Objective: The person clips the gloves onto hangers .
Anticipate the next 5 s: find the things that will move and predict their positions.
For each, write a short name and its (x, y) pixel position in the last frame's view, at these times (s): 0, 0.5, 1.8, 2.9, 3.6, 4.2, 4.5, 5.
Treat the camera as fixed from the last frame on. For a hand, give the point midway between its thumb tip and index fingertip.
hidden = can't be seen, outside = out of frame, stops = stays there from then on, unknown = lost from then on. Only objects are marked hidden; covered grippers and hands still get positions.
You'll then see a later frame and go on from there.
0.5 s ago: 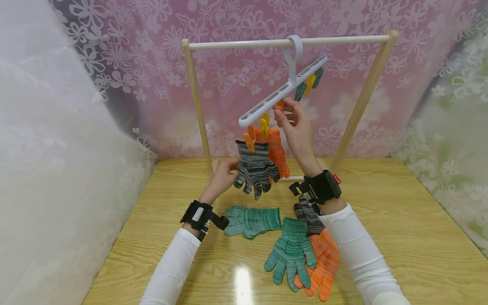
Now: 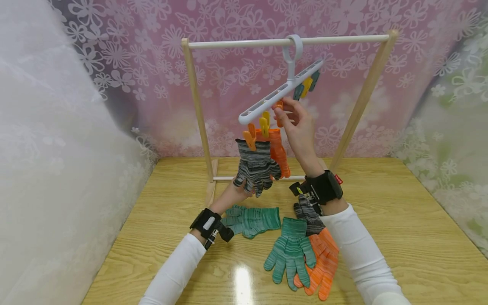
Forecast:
green knit glove: (252, 221) (252, 221) (256, 224) hidden hidden hidden hidden (282, 136)

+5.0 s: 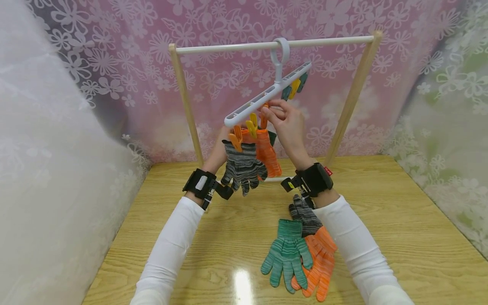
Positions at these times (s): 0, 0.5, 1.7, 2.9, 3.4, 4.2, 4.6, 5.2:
green knit glove: (272, 138) (271, 136) (272, 136) (267, 131) (266, 131) (265, 135) (260, 137) (271, 127)
left hand: (251, 129) (248, 127) (253, 127) (246, 130) (236, 135) (216, 137) (216, 136) (239, 130)
right hand: (266, 106) (265, 106) (266, 106) (267, 111) (267, 114) (270, 117) (265, 123) (258, 129)

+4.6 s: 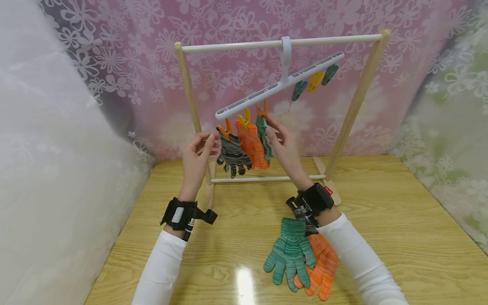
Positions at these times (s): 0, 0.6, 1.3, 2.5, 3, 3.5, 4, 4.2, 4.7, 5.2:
white plastic hanger with clips: (284, 83) (286, 83) (286, 83) (283, 83) (280, 85) (276, 86) (274, 87) (270, 87) stops
green knit glove: (264, 137) (239, 126) stops
left hand: (220, 136) (244, 130) (296, 109) (309, 89) (305, 94) (302, 101) (297, 104) (290, 105) (293, 106) (294, 106)
right hand: (269, 123) (262, 129) (276, 140) (318, 148) (316, 150) (316, 153) (321, 157) (320, 160) (306, 184) (301, 214)

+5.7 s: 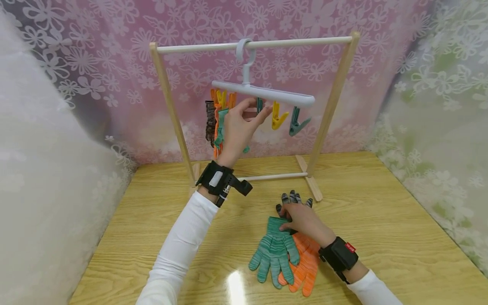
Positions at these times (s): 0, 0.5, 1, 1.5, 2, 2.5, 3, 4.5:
green knit glove: (275, 247) (270, 252) (264, 238) (261, 228) (260, 205) (264, 188) (264, 175) (257, 154)
right hand: (284, 223) (282, 229) (276, 213) (271, 202) (270, 182) (272, 167) (273, 152) (269, 126)

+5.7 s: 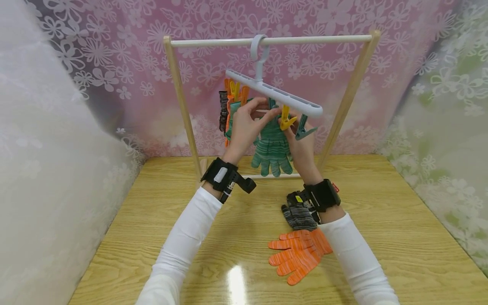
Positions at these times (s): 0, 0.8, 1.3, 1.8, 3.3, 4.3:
gray striped knit glove: (300, 214) (300, 214) (300, 214) (300, 214) (300, 214) (287, 212)
left hand: (277, 107) (268, 114) (279, 114) (296, 115) (293, 119) (291, 121)
right hand: (283, 117) (281, 131) (281, 129) (281, 130) (308, 201) (306, 235)

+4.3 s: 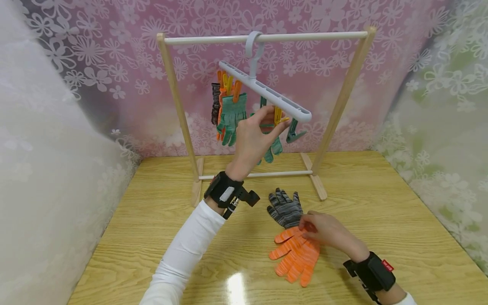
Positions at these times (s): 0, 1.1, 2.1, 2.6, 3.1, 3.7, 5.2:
orange knit glove: (300, 250) (295, 233) (295, 230) (294, 228) (285, 213) (277, 184) (277, 164)
gray striped knit glove: (286, 210) (263, 208) stops
right hand: (304, 233) (289, 218) (295, 205) (292, 203) (285, 188) (283, 163) (289, 132)

